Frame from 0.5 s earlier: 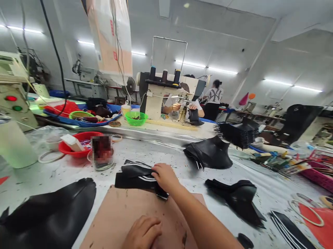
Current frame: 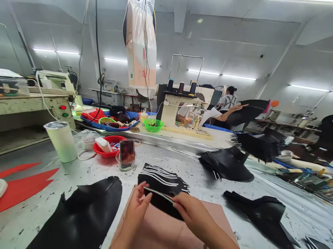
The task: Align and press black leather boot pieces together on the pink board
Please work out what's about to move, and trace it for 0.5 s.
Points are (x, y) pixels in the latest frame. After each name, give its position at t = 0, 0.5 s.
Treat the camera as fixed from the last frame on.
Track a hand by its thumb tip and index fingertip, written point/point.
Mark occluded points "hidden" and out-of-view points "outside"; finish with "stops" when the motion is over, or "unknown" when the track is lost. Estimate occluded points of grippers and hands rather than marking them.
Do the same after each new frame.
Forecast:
black leather piece with white edge: (162, 202) outside
left hand: (152, 192)/(147, 188) outside
right hand: (177, 201)/(172, 206) outside

